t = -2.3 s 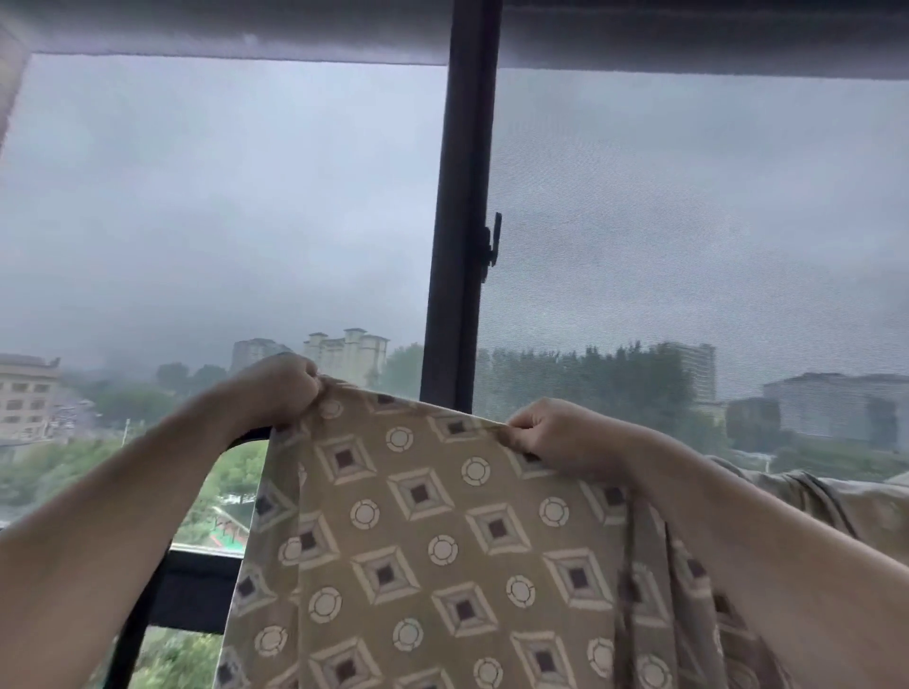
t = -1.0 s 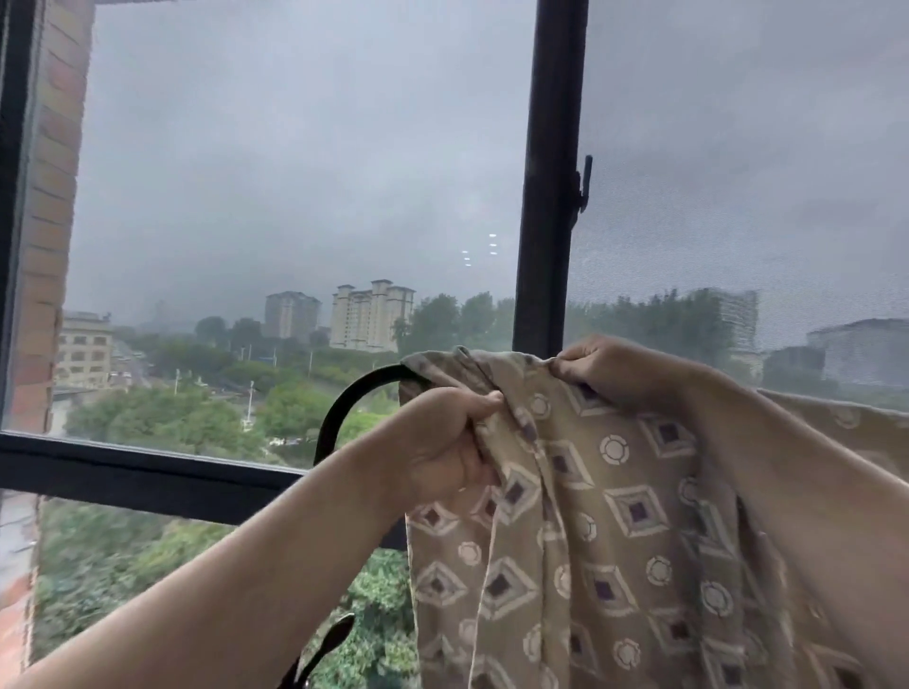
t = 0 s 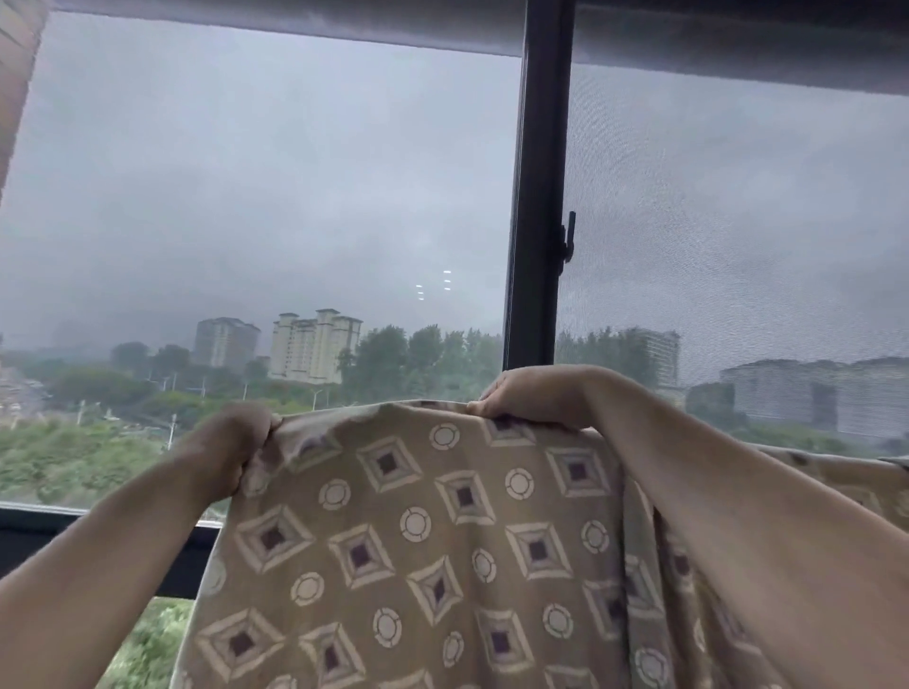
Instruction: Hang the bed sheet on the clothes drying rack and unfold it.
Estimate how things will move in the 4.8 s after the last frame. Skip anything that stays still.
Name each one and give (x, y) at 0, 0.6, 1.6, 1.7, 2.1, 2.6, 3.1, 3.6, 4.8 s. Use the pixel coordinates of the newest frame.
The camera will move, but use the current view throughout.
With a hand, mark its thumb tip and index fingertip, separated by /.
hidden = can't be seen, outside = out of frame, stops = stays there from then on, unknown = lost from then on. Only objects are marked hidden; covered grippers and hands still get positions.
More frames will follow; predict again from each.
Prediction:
beige patterned bed sheet: (476, 554) (548, 571) (880, 617) (900, 613) outside outside outside outside outside
left hand: (262, 440)/(291, 466) (477, 400)/(451, 450) (644, 414)/(612, 460) (707, 415)/(686, 444) outside/(835, 485) outside outside outside outside
right hand: (468, 411)/(473, 443) (561, 416)/(581, 444) outside outside outside outside outside outside outside

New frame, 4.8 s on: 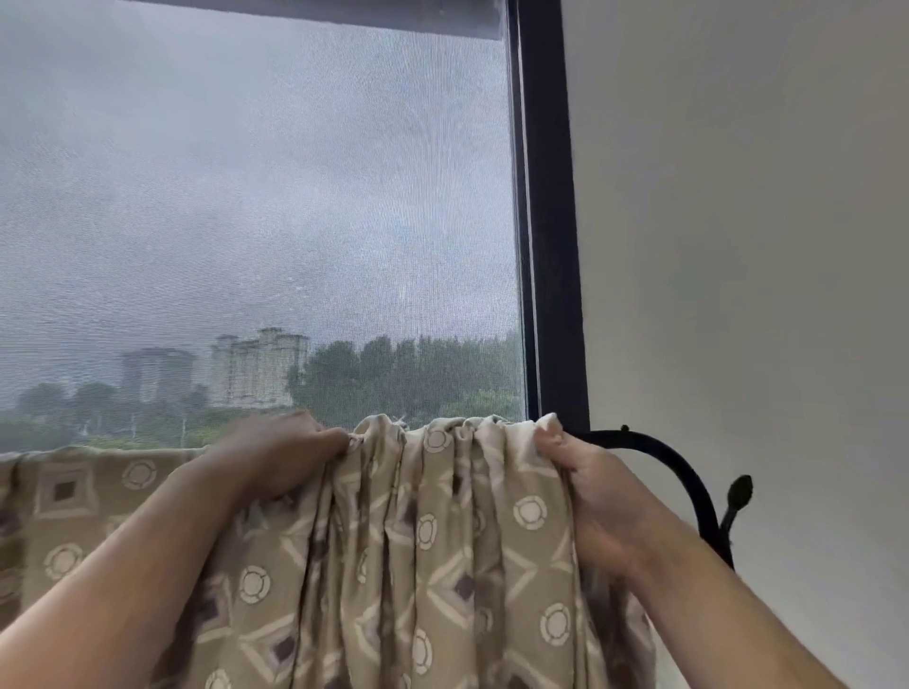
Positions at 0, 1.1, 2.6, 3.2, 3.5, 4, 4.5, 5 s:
beige patterned bed sheet: (384, 561) (472, 546) (445, 587) (436, 579) (424, 560) (437, 555) (412, 561) (414, 563)
left hand: (350, 427)/(310, 461) (368, 423)/(359, 444) (336, 455)/(342, 474) (390, 408)/(353, 441) (387, 467)/(382, 457) (367, 455)/(368, 459) (361, 432)/(319, 458) (320, 482)/(312, 492)
right hand: (526, 434)/(501, 440) (666, 447)/(669, 463) (532, 434)/(565, 482) (541, 361)/(538, 394) (492, 395)/(492, 403) (456, 450)/(472, 475) (458, 384)/(473, 414) (453, 397)/(474, 428)

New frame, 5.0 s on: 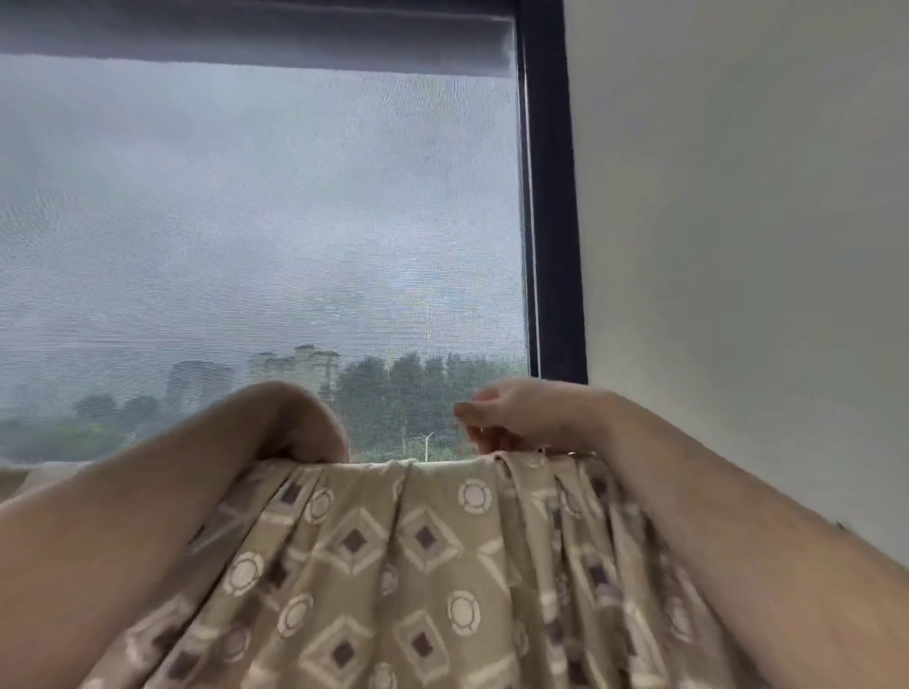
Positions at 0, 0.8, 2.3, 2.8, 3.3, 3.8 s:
beige patterned bed sheet: (412, 575) (400, 595) (447, 570) (488, 602) (548, 606) (564, 609)
left hand: (327, 494)/(321, 503) (380, 648)/(311, 592) (399, 483)/(398, 493) (551, 488)/(507, 474) (541, 463)/(501, 475) (544, 492)/(488, 482)
right hand: (446, 418)/(467, 448) (455, 440)/(498, 455) (509, 418)/(521, 426) (546, 423)/(559, 457) (715, 535)/(716, 549) outside

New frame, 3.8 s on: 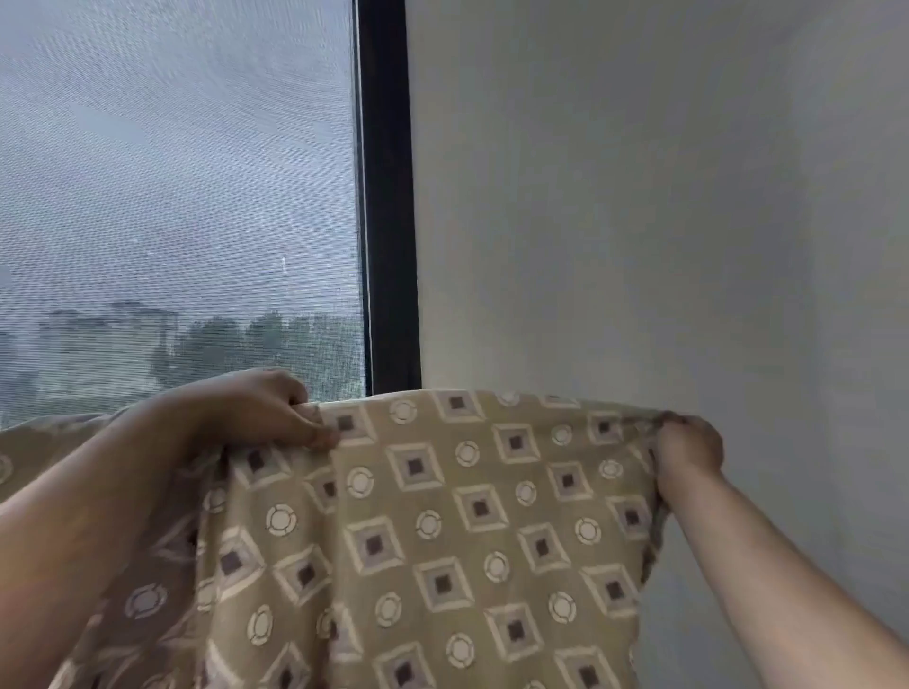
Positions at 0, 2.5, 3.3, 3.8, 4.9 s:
beige patterned bed sheet: (376, 547) (445, 594) (496, 586) (497, 585) (433, 513)
left hand: (350, 437)/(297, 434) (458, 389)/(434, 410) (467, 391)/(441, 414) (452, 395)/(440, 419) (465, 406)/(444, 415)
right hand: (662, 421)/(655, 433) (630, 576)/(591, 565) (786, 491)/(790, 507) (843, 502)/(820, 492) (552, 377)/(541, 366)

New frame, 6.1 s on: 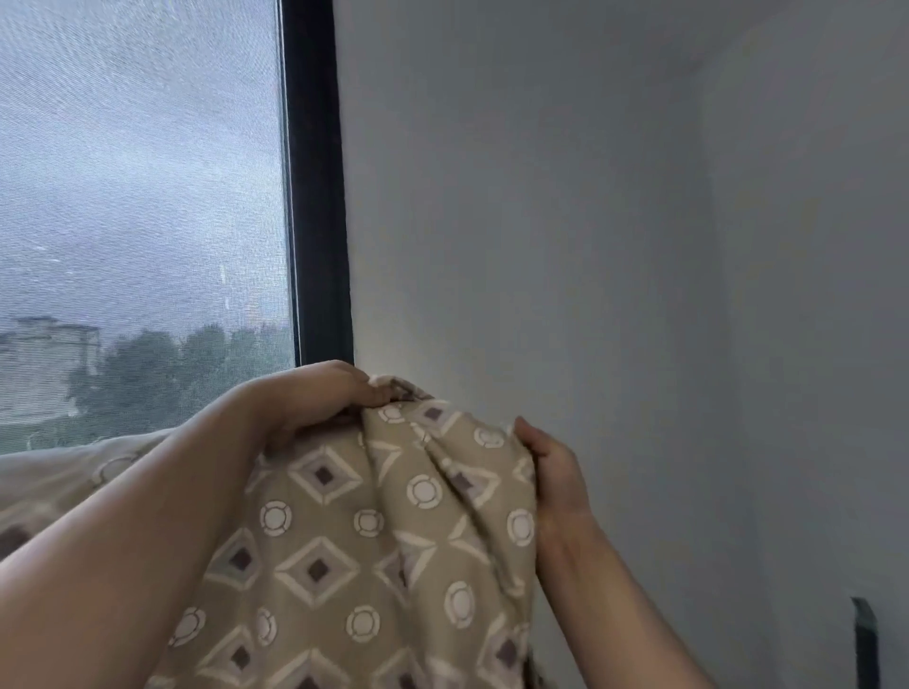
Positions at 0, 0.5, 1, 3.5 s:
beige patterned bed sheet: (341, 547) (365, 545) (388, 571) hidden
left hand: (396, 400)/(384, 423) (365, 414)/(378, 415) (407, 412)/(378, 438) unknown
right hand: (502, 424)/(449, 432) (539, 411)/(527, 413) (582, 517)/(553, 530) unknown

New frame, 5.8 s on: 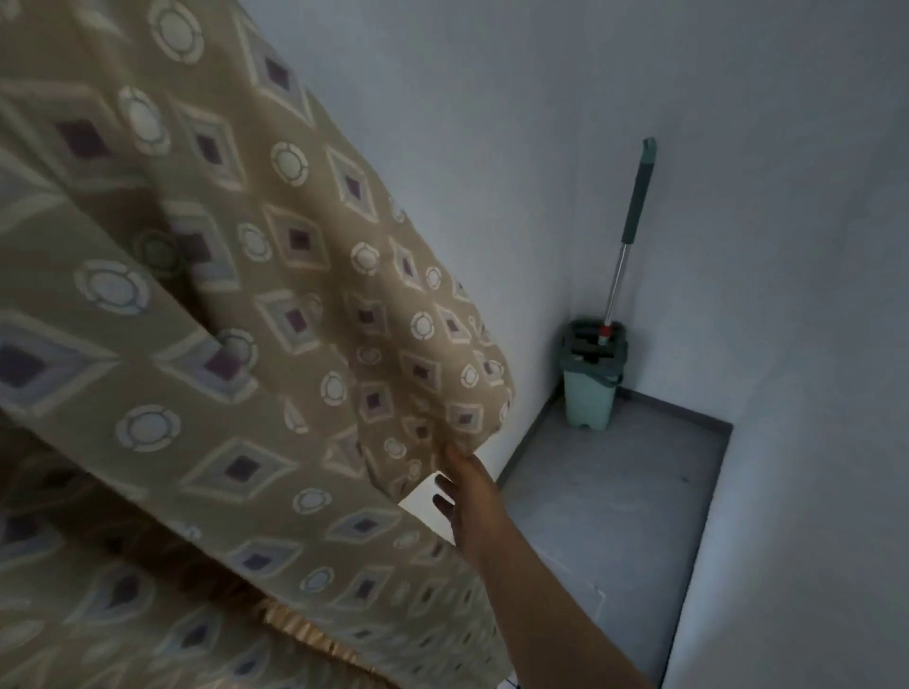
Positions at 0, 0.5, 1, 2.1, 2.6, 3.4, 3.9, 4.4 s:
beige patterned bed sheet: hidden hidden (233, 318) (268, 318) (282, 383) (255, 409) (265, 371) (293, 328)

